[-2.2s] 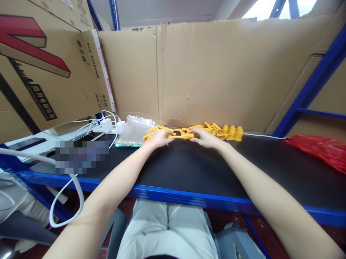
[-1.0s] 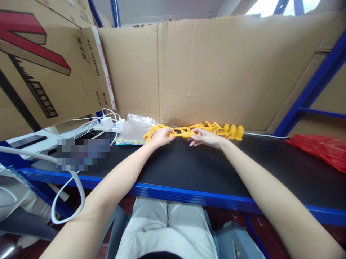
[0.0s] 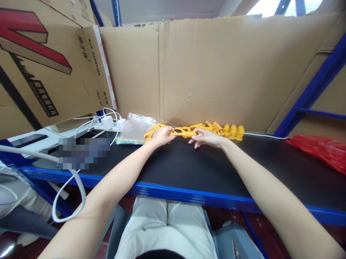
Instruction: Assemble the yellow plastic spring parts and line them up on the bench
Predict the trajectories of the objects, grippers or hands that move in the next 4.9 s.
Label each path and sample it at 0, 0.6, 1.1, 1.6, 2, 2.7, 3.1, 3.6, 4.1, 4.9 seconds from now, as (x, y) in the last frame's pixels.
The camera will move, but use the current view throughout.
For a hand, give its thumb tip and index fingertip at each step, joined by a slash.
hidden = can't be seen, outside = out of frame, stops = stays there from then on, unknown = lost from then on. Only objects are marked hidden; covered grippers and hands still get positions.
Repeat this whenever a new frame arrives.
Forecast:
yellow plastic handle with spring: (173, 134) (173, 133) (173, 134) (173, 135) (174, 135) (174, 135) (175, 135) (200, 114) (195, 121) hidden
yellow plastic cone cap: (188, 134) (188, 135) (188, 134) (188, 135) (188, 134) (188, 135) (188, 134) (212, 119) (201, 129) hidden
left hand: (175, 136)/(174, 134) (175, 136)/(173, 134) (176, 137)/(173, 135) (178, 138)/(173, 135) (178, 139)/(173, 133) (173, 139)/(173, 135) (174, 138)/(174, 134) (174, 135)/(175, 129) (173, 136)/(172, 137) (161, 142)/(165, 139)
right hand: (192, 138)/(191, 134) (192, 135)/(190, 136) (192, 132)/(192, 138) (192, 138)/(192, 134) (192, 135)/(192, 138) (191, 137)/(193, 135) (191, 132)/(192, 136) (208, 122)/(214, 116) (199, 130)/(197, 125) (201, 129)/(197, 123)

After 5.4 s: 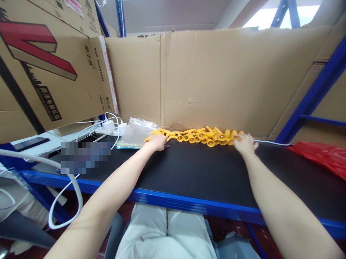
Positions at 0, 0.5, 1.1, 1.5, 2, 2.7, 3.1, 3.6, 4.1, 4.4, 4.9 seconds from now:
yellow plastic handle with spring: hidden (161, 143) (164, 137) (162, 145) (164, 145) (167, 143) (168, 142) (171, 141) (173, 138) stops
yellow plastic cone cap: hidden (237, 136) (228, 123) (204, 127) (192, 143) (189, 144) (189, 143) (187, 142) (189, 138) stops
left hand: (161, 147)/(166, 146) (161, 146)/(165, 147) (166, 135)/(167, 135) (162, 136)/(166, 135) (166, 144)/(162, 144) (162, 144)/(165, 143) (164, 143)/(167, 142) (167, 143)/(170, 141) (173, 141)/(173, 138) stops
right hand: (236, 139)/(233, 136) (232, 137)/(230, 135) (222, 126)/(225, 118) (202, 134)/(202, 122) (195, 150)/(191, 142) (193, 149)/(188, 142) (193, 148)/(188, 141) (191, 147)/(186, 140) (194, 142)/(187, 135) (194, 143)/(189, 136) (193, 141)/(193, 135)

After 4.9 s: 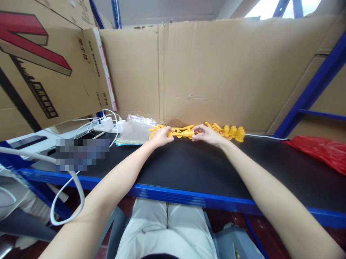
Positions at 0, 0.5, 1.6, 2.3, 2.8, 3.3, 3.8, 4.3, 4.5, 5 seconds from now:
yellow plastic cone cap: (188, 133) (189, 135) (189, 134) (187, 133) (190, 133) (192, 135) (192, 134) (193, 137) (194, 137) (189, 132)
right hand: (192, 137)/(192, 131) (192, 129)/(193, 141) (192, 134)/(193, 138) (191, 134)/(191, 134) (186, 139)/(186, 133) (189, 130)/(192, 138) (188, 137)/(190, 138) (189, 136)/(189, 140) (191, 135)/(190, 141) (191, 133)/(189, 132)

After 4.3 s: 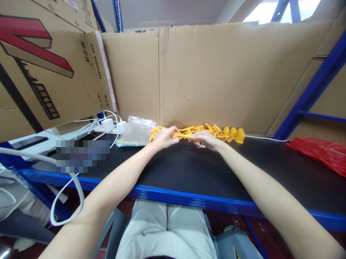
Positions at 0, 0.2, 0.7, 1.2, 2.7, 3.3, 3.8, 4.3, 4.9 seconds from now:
yellow plastic handle with spring: (177, 135) (178, 134) (176, 133) (190, 118) hidden hidden hidden hidden hidden
yellow plastic cone cap: (194, 138) (195, 139) (190, 133) (200, 123) hidden hidden hidden hidden hidden
yellow plastic handle with spring: hidden hidden hidden hidden (159, 135) (168, 142) (168, 138) (168, 141) (172, 144)
yellow plastic cone cap: hidden hidden hidden hidden hidden hidden hidden (238, 137) (215, 121)
left hand: (175, 138)/(177, 133) (176, 138)/(178, 132) (175, 137)/(175, 130) (166, 140)/(165, 137) (160, 124)/(161, 124) (174, 129)/(170, 135) (177, 133)/(172, 137) (179, 140)/(173, 142) (175, 140)/(173, 138)
right hand: (189, 137)/(189, 141) (191, 136)/(190, 142) (191, 134)/(189, 134) (193, 124)/(197, 119) (243, 133)/(242, 128) (233, 140)/(235, 139) (233, 141)/(236, 140) (229, 137)/(236, 136) (213, 125)/(212, 123)

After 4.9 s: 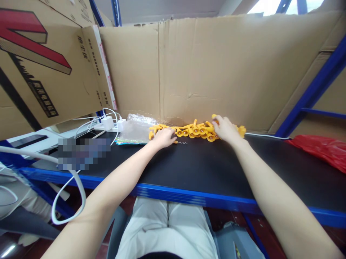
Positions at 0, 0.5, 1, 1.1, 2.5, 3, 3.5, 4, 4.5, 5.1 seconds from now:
yellow plastic handle with spring: (172, 142) (171, 142) (173, 137) stops
yellow plastic cone cap: (216, 119) (204, 124) (198, 131) (197, 132) (190, 136) stops
left hand: (176, 138)/(174, 136) (171, 142)/(167, 144) (171, 140)/(173, 137) (172, 140)/(173, 137) (171, 140)/(172, 134) stops
right hand: (214, 122)/(213, 120) (205, 129)/(203, 120) (201, 135)/(196, 130) (200, 135)/(195, 131) (189, 139)/(186, 136) (189, 142)/(186, 133) (190, 136)/(189, 133) (190, 133)/(193, 140) (190, 139)/(190, 134) (190, 134)/(191, 141)

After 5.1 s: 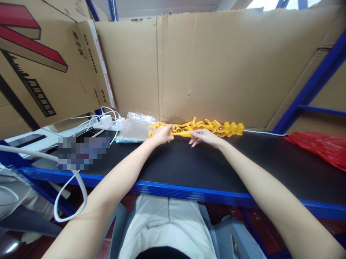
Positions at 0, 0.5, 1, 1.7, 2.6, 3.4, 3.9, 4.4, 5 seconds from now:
yellow plastic handle with spring: (174, 133) (173, 133) (174, 133) (185, 116) (187, 124) stops
yellow plastic cone cap: (187, 134) (187, 134) (186, 132) (199, 115) (197, 126) hidden hidden hidden hidden
left hand: (172, 137)/(172, 132) (172, 137)/(172, 132) (174, 137)/(174, 131) (173, 131)/(173, 123) (172, 136)/(172, 137) stops
right hand: (189, 132)/(191, 138) (189, 132)/(190, 137) (190, 130)/(189, 133) (199, 113)/(203, 115) (190, 129)/(191, 126) (192, 124)/(193, 118) (237, 125)/(236, 118) (238, 134)/(236, 129) (238, 132)/(242, 126)

